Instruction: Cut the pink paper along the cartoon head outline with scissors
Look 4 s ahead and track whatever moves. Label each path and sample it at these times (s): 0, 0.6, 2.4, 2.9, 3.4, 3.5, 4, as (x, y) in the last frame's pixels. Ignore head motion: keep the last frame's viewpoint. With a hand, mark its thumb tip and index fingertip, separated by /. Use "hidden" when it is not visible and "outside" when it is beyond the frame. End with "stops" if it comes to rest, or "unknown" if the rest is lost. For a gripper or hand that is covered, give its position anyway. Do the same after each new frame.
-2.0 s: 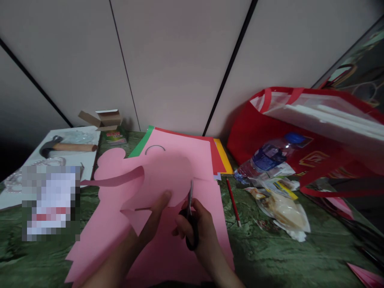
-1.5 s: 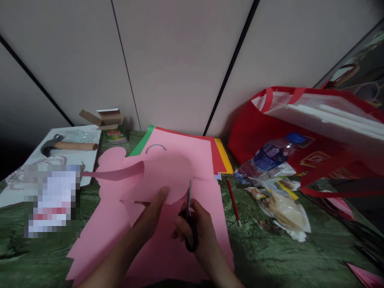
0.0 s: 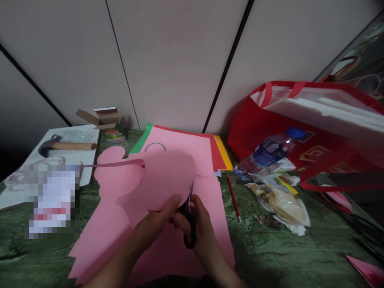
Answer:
pink paper with cartoon head outline: (166, 181) (166, 181) (163, 178) (160, 177) (164, 171) stops
left hand: (179, 194)/(183, 218) (178, 194)/(179, 221) (172, 191)/(169, 194) (166, 190)/(165, 180) (174, 187)/(174, 183) (175, 188)/(175, 185) (174, 189)/(168, 172)
right hand: (173, 211)/(181, 207) (172, 211)/(183, 208) (173, 210)/(185, 209) (169, 220)/(183, 211) (170, 211)/(183, 204) (171, 211)/(184, 203) (170, 221)/(187, 202)

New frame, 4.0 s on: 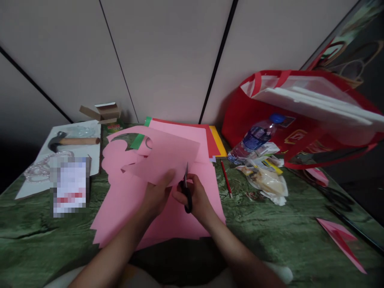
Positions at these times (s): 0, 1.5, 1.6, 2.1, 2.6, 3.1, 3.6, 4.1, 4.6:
left hand: (173, 170)/(167, 158) (174, 170)/(171, 166) (173, 170)/(171, 166) (172, 169)/(168, 159) (170, 168)/(167, 158) (169, 167)/(166, 157) (168, 167)/(164, 156) (171, 169)/(167, 173) (176, 176)/(170, 162)

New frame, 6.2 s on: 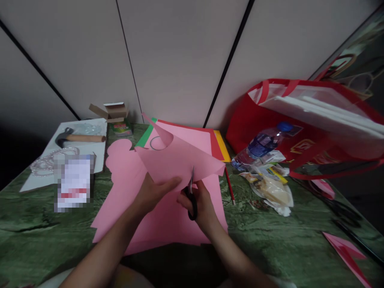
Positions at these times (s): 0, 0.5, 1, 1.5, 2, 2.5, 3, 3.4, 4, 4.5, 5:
pink paper with cartoon head outline: (176, 162) (177, 161) (178, 161) (178, 161) (178, 161) (179, 160) (179, 161) (177, 161) (177, 163) (182, 168) (184, 168)
left hand: (179, 176)/(174, 161) (179, 176)/(177, 170) (178, 175)/(175, 175) (178, 176)/(174, 179) (178, 175)/(173, 179) (176, 174)/(173, 176) (175, 172)/(172, 174) (179, 175)/(183, 174) (177, 173)/(175, 169) (182, 176)/(180, 166) (182, 176)/(181, 167)
right hand: (175, 196)/(188, 186) (175, 196)/(188, 186) (175, 196)/(188, 186) (175, 195)/(187, 185) (176, 195)/(187, 186) (175, 194)/(186, 186) (176, 194)/(187, 187) (174, 197)/(184, 188) (174, 197)/(177, 193) (174, 197)/(181, 194) (174, 196)/(183, 195)

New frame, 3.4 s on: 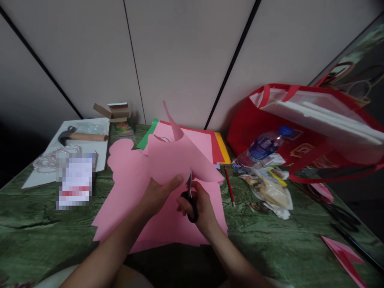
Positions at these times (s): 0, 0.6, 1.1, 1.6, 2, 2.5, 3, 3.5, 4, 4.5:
pink paper with cartoon head outline: (179, 162) (179, 163) (184, 169) stops
left hand: (181, 175)/(185, 174) (180, 173)/(177, 169) (184, 176)/(182, 167) (184, 176)/(182, 167) (184, 176)/(182, 167) (183, 176)/(182, 172) (182, 176)/(182, 178) (182, 175)/(181, 178) (181, 175)/(180, 174) (181, 175)/(179, 172)
right hand: (176, 196)/(185, 188) (176, 197)/(179, 193) (176, 196)/(183, 194) (176, 195)/(185, 195) (177, 195)/(185, 196) (176, 195)/(182, 194) (179, 193)/(181, 193) (178, 194)/(181, 194) (177, 194)/(182, 195) (178, 195)/(181, 198)

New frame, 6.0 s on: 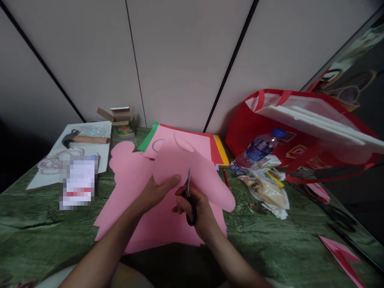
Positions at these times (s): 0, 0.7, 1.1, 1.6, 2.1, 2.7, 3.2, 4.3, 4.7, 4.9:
left hand: (179, 175)/(180, 181) (181, 176)/(182, 174) (182, 176)/(183, 178) (184, 176)/(184, 181) (182, 178)/(181, 181) (183, 177)/(182, 184) (182, 177)/(181, 182) (179, 176)/(180, 180) (176, 174)/(177, 175) (176, 174)/(177, 174)

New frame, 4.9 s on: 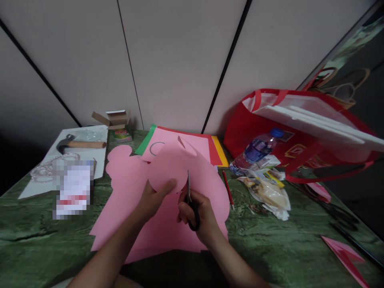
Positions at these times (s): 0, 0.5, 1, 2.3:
left hand: (174, 179)/(175, 178) (176, 182)/(177, 181) (180, 183)/(176, 190) (179, 184)/(174, 197)

